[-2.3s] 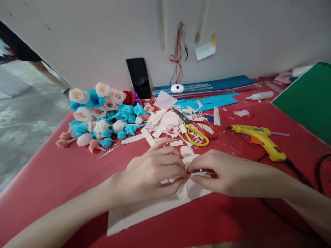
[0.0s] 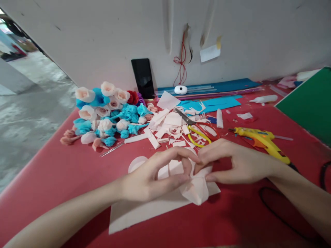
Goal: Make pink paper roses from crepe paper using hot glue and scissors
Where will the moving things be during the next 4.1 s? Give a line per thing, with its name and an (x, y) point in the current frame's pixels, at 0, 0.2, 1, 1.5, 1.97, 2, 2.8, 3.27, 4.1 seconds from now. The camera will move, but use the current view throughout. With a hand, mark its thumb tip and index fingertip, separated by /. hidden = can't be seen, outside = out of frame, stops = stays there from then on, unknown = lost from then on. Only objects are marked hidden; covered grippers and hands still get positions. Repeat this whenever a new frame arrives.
pink crepe paper rose: (197, 188) (194, 188) (194, 160) (195, 161) (190, 151) (190, 151) (191, 153) (191, 155) (191, 163)
left hand: (188, 177)/(199, 162) (190, 176)/(202, 167) (187, 169)/(192, 176) (185, 167)/(195, 174) (188, 171)/(191, 167) (187, 169)/(189, 166) (184, 165)/(184, 160) (183, 161)/(180, 159) (183, 160)/(179, 160)
right hand: (206, 182)/(200, 179) (200, 180)/(194, 177) (199, 152)/(191, 154) (202, 153)/(192, 153) (199, 157)/(191, 149) (198, 158)/(190, 149) (191, 162)/(186, 151) (191, 164)/(188, 155) (193, 166)/(187, 158)

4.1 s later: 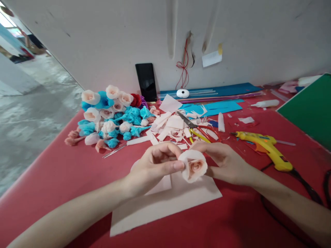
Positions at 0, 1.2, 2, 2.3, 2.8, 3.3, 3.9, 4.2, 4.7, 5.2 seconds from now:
pink crepe paper rose: (193, 166) (192, 178) (194, 179) (195, 179) (195, 181) (190, 171) (185, 180) (188, 187) (193, 177) (203, 149)
left hand: (186, 164)/(182, 163) (184, 161)/(186, 162) (187, 163)/(183, 168) (187, 163)/(184, 166) (192, 176)/(188, 180) (181, 183)/(198, 148) (190, 184)/(198, 169) (193, 184)/(206, 172) (189, 176)/(197, 148) (151, 154)/(162, 151)
right hand: (195, 170)/(189, 161) (198, 171)/(191, 168) (199, 169)/(192, 170) (200, 169)/(193, 169) (198, 171)/(193, 172) (199, 170)/(190, 164) (191, 171)/(185, 172) (190, 171)/(180, 174) (195, 161)/(183, 162) (206, 152)/(210, 159)

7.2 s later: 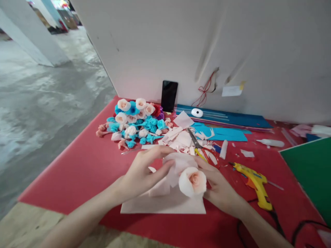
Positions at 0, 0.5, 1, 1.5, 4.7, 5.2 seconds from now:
pink crepe paper rose: (193, 182) (201, 173) (203, 169) (201, 170) (196, 169) (199, 173)
pink crepe paper petal: (178, 166) (207, 152) (203, 148) (202, 148) (202, 156) (207, 160)
left hand: (170, 161)/(175, 156) (191, 157)/(194, 170) (196, 163)/(206, 173) (199, 165)/(202, 174) unknown
right hand: (188, 183)/(180, 175) (196, 177)/(187, 172) (197, 170)/(199, 179) (197, 169)/(200, 180) (202, 179)/(201, 173) (206, 181)/(201, 175)

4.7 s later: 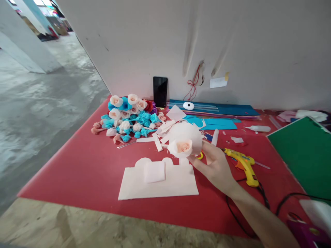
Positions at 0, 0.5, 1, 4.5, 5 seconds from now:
pink crepe paper rose: (182, 148) (183, 149) (184, 148) (183, 136) (182, 137)
pink crepe paper petal: (185, 134) (187, 134) (187, 133) (192, 128) (186, 128)

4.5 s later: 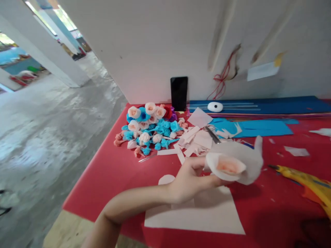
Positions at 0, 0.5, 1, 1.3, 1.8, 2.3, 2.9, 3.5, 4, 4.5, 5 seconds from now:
pink crepe paper rose: (226, 167) (222, 165) (230, 188) (234, 196) (236, 220) (245, 209) (242, 194) (242, 194) (244, 194) (240, 196) (234, 189)
pink crepe paper petal: (241, 156) (226, 151) (239, 172) (241, 177) (261, 211) (251, 191) (243, 174) (241, 174) (242, 173) (242, 176) (246, 174)
left hand: (231, 180)/(233, 173) (233, 178)/(234, 177) (236, 191)/(238, 191) (239, 198)/(238, 204) (243, 198)/(275, 194) (234, 185)/(261, 187) (230, 177)/(242, 183) (248, 197)/(247, 180) (236, 186)/(242, 172) (228, 180)/(245, 177) (229, 181)/(245, 193)

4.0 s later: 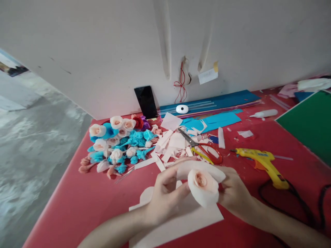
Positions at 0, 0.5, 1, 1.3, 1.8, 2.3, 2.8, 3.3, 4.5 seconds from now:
pink crepe paper rose: (203, 187) (200, 190) (197, 185) (199, 183) (201, 172) (197, 173) (190, 188) (183, 176) (192, 174)
pink crepe paper petal: (201, 168) (201, 171) (204, 167) (207, 168) (204, 157) (194, 162) (188, 176) (185, 170) (193, 185)
left hand: (195, 182)/(199, 167) (190, 179)/(202, 171) (191, 179)/(205, 185) (194, 185)/(208, 188) (192, 184)/(204, 175) (200, 207)/(198, 162) (198, 206)/(198, 158) (195, 187)/(187, 150) (179, 181)/(176, 184)
right hand: (197, 184)/(199, 189) (196, 186)/(196, 187) (195, 183)/(198, 186) (196, 184)/(203, 186) (196, 183)/(204, 188) (205, 196)/(208, 200) (204, 208)/(208, 209) (199, 195)/(198, 184) (206, 190)/(211, 196)

